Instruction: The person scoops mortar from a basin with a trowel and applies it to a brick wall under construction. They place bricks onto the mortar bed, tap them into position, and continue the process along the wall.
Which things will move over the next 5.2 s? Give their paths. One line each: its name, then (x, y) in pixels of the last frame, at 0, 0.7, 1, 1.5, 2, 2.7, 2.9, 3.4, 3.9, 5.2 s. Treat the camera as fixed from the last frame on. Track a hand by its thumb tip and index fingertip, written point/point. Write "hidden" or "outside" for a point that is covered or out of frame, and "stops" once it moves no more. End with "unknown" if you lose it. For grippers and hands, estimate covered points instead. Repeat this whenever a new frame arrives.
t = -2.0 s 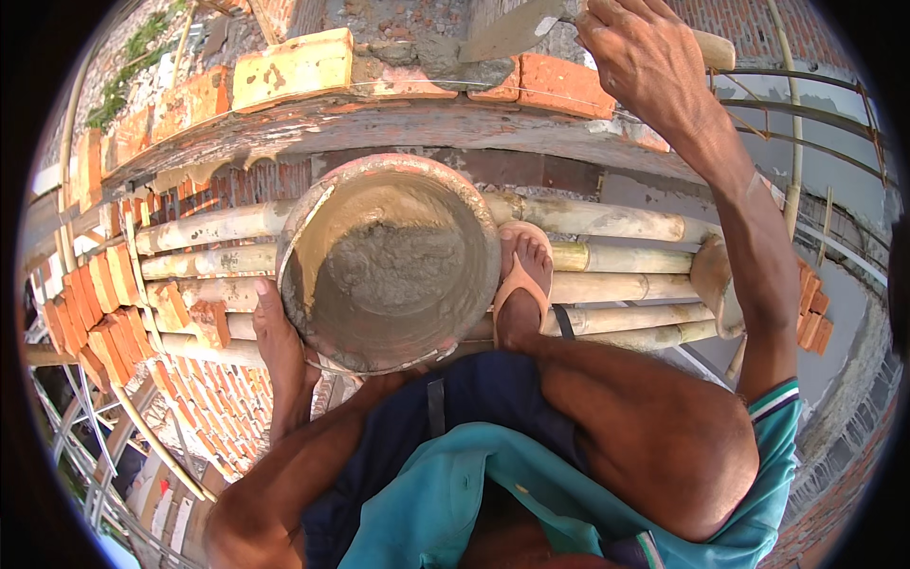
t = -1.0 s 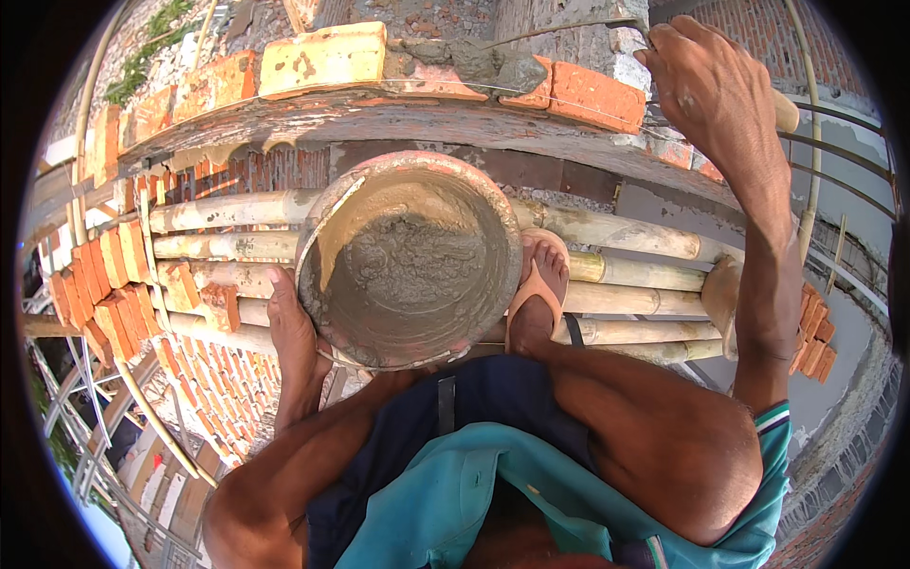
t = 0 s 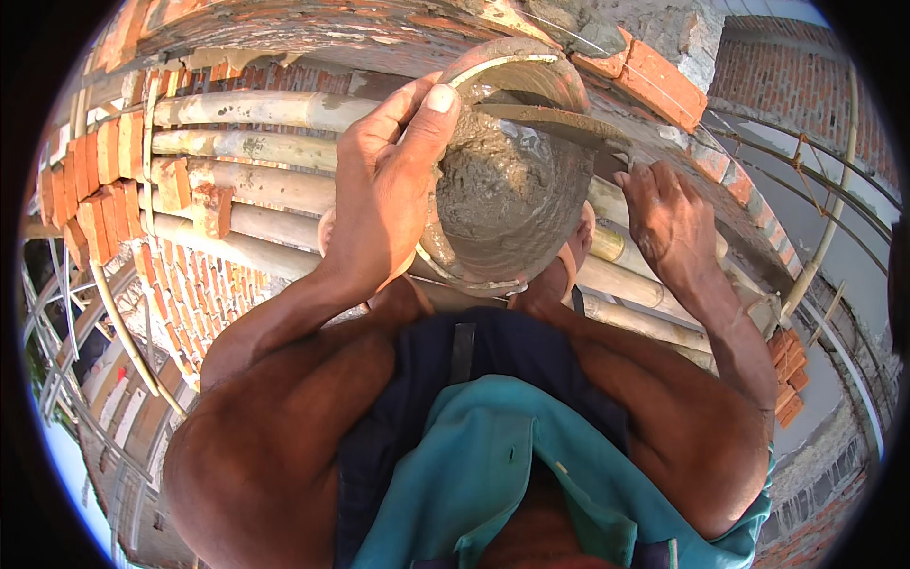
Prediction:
steel trowel with wooden handle: (590, 132) (541, 203) (636, 96) (615, 10) (665, 9) (607, 119) (558, 185) (559, 199) (708, 90) (572, 203)
round mortar bucket: (500, 171) (474, 156) (448, 162) (449, 164) (453, 162) (520, 180) (521, 176) (486, 163) (479, 165) (524, 169)
left hand: (452, 89)/(476, 77) (341, 105)/(379, 94) (304, 146)/(341, 129) (307, 148)/(346, 130) (310, 142)/(350, 125) (477, 104)/(496, 87) (462, 97)/(491, 81) (358, 108)/(395, 93) (344, 123)/(381, 103) (465, 95)/(490, 81)
right hand: (625, 184)/(640, 187) (593, 221)/(612, 256) (685, 112)/(685, 165) (639, 38)/(659, 55) (698, 59)/(705, 72) (635, 189)/(646, 174) (585, 214)/(599, 225) (601, 222)/(617, 246) (722, 127)/(732, 141) (601, 231)/(615, 239)

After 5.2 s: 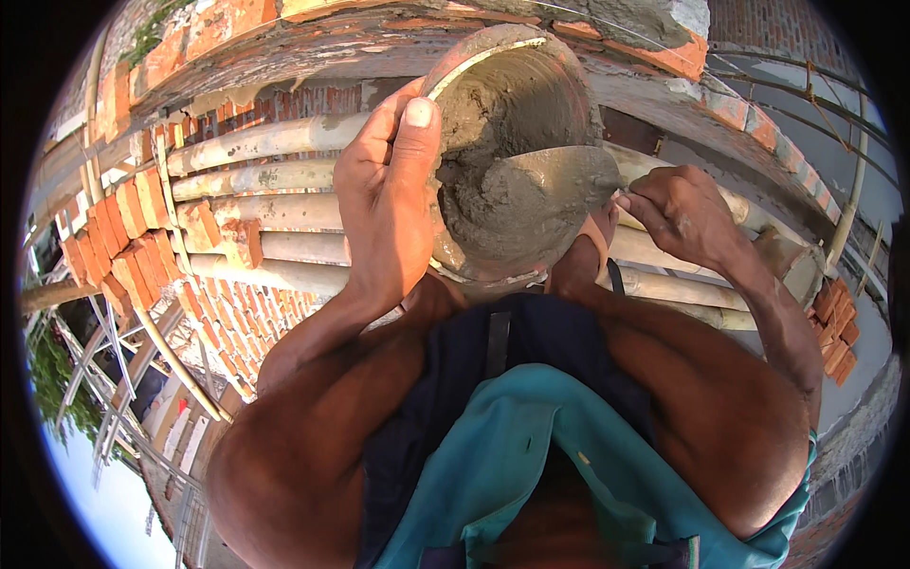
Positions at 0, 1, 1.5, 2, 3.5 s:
steel trowel with wooden handle: (586, 178) (776, 89) (782, 96) (687, 169) (700, 143)
round mortar bucket: (509, 156) (485, 159) (482, 161) (479, 165) (476, 168)
left hand: (424, 99)/(457, 75) (347, 139)/(377, 112) (340, 144)/(373, 119) (330, 148)/(362, 121) (337, 156)/(369, 127)
right hand: (620, 202)/(637, 208) (778, 132)/(789, 144) (791, 151)/(798, 161) (706, 196)/(686, 212) (729, 186)/(726, 202)

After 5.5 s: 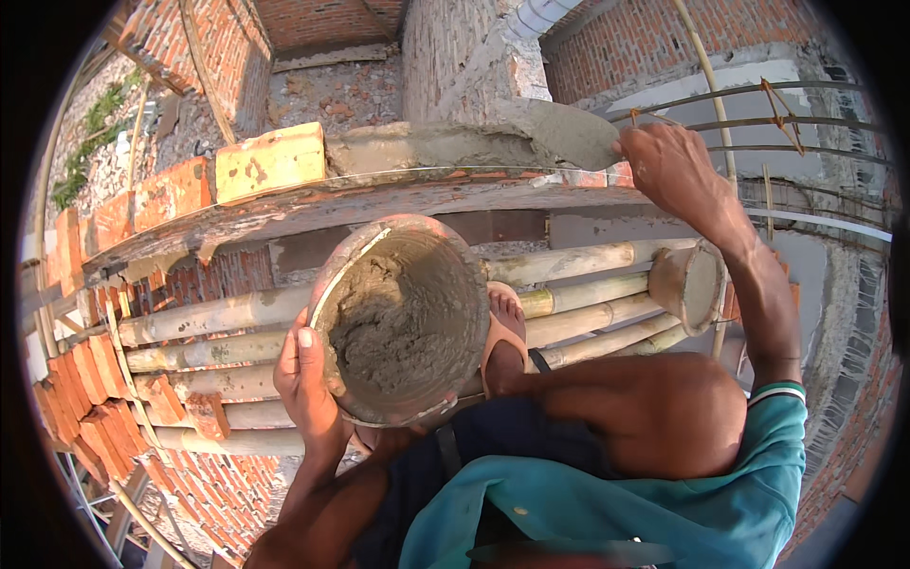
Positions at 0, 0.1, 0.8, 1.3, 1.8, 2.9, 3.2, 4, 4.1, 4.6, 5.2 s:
steel trowel with wooden handle: (589, 141) (568, 133) (476, 115) (462, 218) (511, 183) (521, 251) (407, 295) (403, 307) (396, 309) (414, 307) (414, 307)
round mortar bucket: (398, 320) (398, 323) (388, 322) (361, 341) stops
orange clay brick with mortar specks: hidden hidden hidden hidden hidden (102, 445) (102, 445) (103, 430) (102, 428) (85, 365) (404, 119)
left hand: (300, 329)/(321, 298) (310, 329)/(326, 301) (301, 334)/(316, 305) (253, 378)/(270, 355) (242, 383)/(253, 359) (188, 417)/(170, 425) (135, 433)/(127, 457) (121, 424)/(115, 458) (120, 429)/(111, 458) (90, 392)/(115, 334) (131, 318)/(166, 291)
right hand: (637, 155)/(635, 152) (603, 121)/(607, 122) (490, 98)/(518, 100) (480, 235)/(494, 235) (527, 206)/(531, 211) (539, 263)/(541, 252) (460, 287)/(469, 272) (484, 289)/(454, 277) (475, 292)/(450, 277) (189, 318)/(184, 185) (421, 138)/(404, 91)

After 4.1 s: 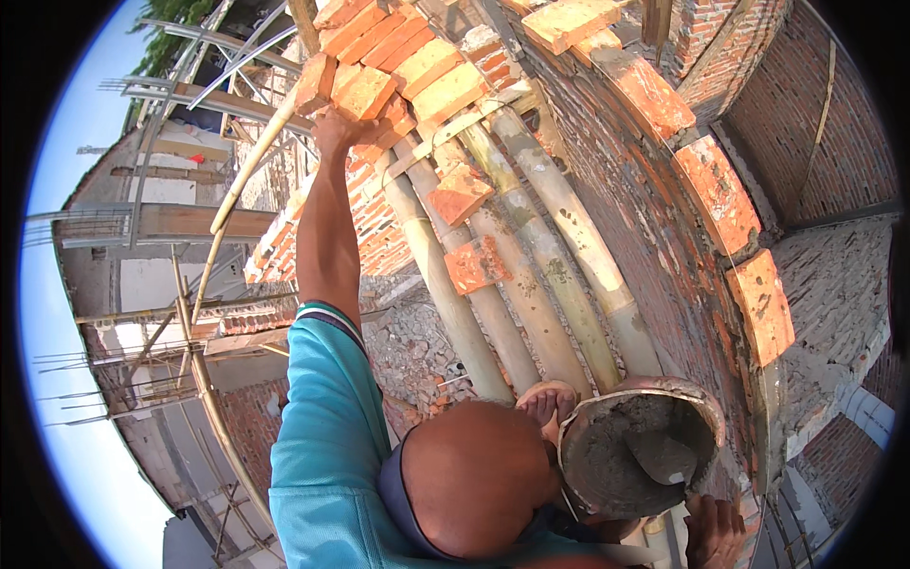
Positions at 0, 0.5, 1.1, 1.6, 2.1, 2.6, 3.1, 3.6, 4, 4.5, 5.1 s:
orange clay brick with mortar specks: (364, 97) (647, 191) (795, 405) (777, 396) (781, 406) (780, 401) stops
red-orange clay brick: hidden (360, 112) (360, 112) (360, 112) (360, 112) (360, 112) (360, 112) (360, 112) (360, 112) (359, 112) (749, 304)
left hand: (371, 121)/(328, 112) (602, 196)/(613, 182) (789, 412)/(744, 345) (700, 476)/(682, 396) (593, 452)/(583, 380) (546, 416)/(529, 354) (550, 390)/(527, 347) (439, 229)/(419, 208) (339, 129)/(326, 141) (340, 134)/(346, 131) (711, 269)/(704, 258)
right hand: (697, 514)/(705, 494) (749, 417)/(796, 313) (780, 416)/(806, 381) (757, 413)/(782, 373) (779, 411)/(795, 365) (776, 409)/(785, 374) (774, 405)/(782, 373) (784, 415)/(794, 381) (792, 436)/(807, 402) (798, 473)/(811, 447) (766, 475)/(831, 432)

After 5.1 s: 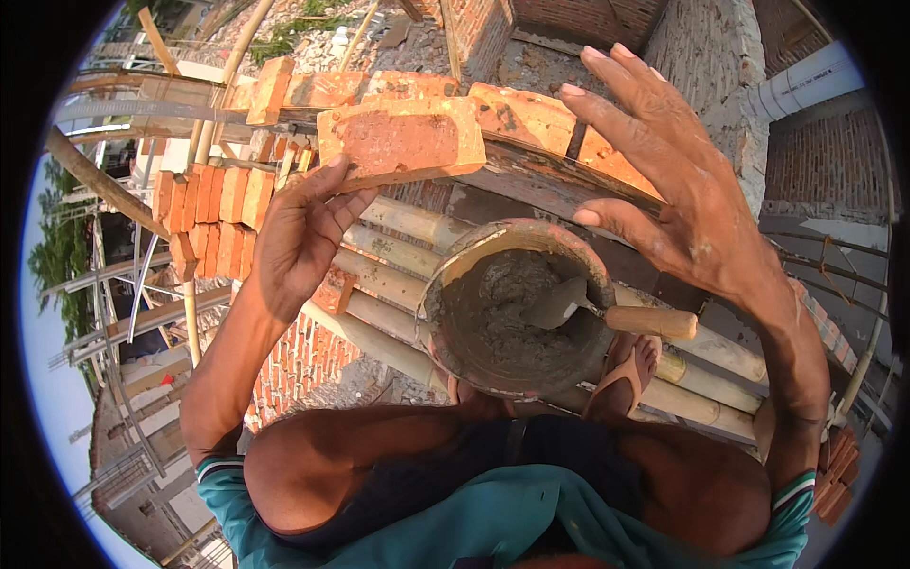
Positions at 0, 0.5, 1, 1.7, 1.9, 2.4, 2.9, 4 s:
red-orange clay brick: (401, 141) (755, 162) (709, 209) (715, 215) (726, 217) (731, 221) (734, 224) (743, 229)
left hand: (335, 163)/(347, 158) (753, 121)/(736, 122) (704, 190)/(695, 164) (725, 202)/(724, 191) (733, 211)/(744, 191) (710, 237)/(738, 215) (716, 242)/(742, 220) (727, 252)/(749, 223)
right hand: (595, 221)/(576, 102) (771, 204)/(783, 156) (720, 243)/(719, 191) (681, 341)/(714, 296) (623, 338)/(635, 306) (589, 331)/(605, 332) (597, 334)/(595, 319) (569, 311)/(581, 301)

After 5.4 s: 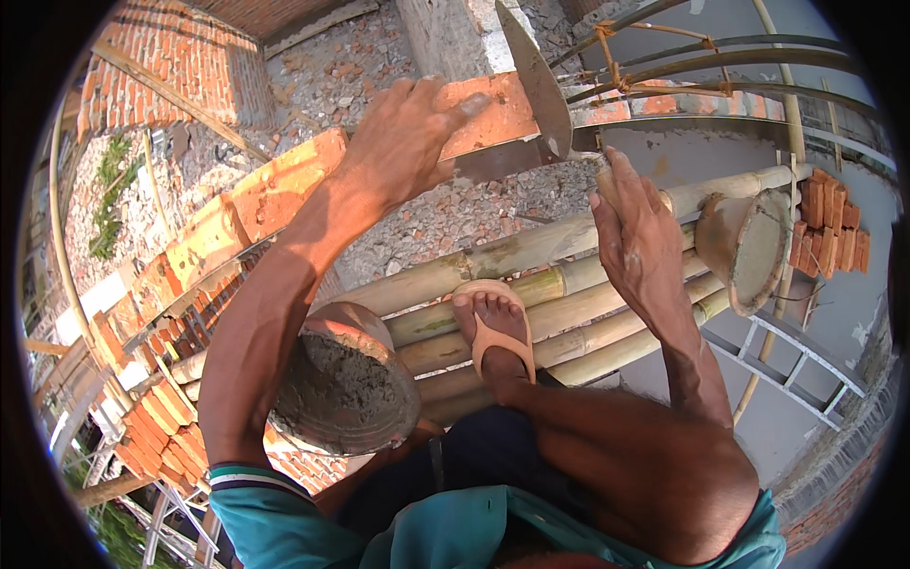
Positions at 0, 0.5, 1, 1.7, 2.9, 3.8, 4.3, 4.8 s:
steel trowel with wooden handle: (555, 125) (552, 121) (575, 135) (535, 191) (521, 188) (371, 179) (370, 244) (410, 207)
orange clay brick with mortar specks: (289, 185) (289, 185) (289, 185) (309, 179) (327, 171) (318, 177) (329, 169) (324, 171)
red-orange clay brick: (481, 115) (478, 116) (462, 119) stops
left hand: (444, 158)/(482, 95) (435, 164)/(482, 95) (340, 143)/(329, 64) (311, 208)/(324, 154) (315, 190)/(328, 134) (277, 191)/(276, 157) (316, 173)/(321, 129) (308, 178)/(308, 137)
right hand: (603, 200)/(617, 148) (594, 192)/(607, 144) (607, 213)/(617, 175) (575, 249)/(582, 224) (559, 252)/(563, 222) (431, 241)/(443, 212) (423, 231)/(418, 211) (450, 206)/(450, 186)

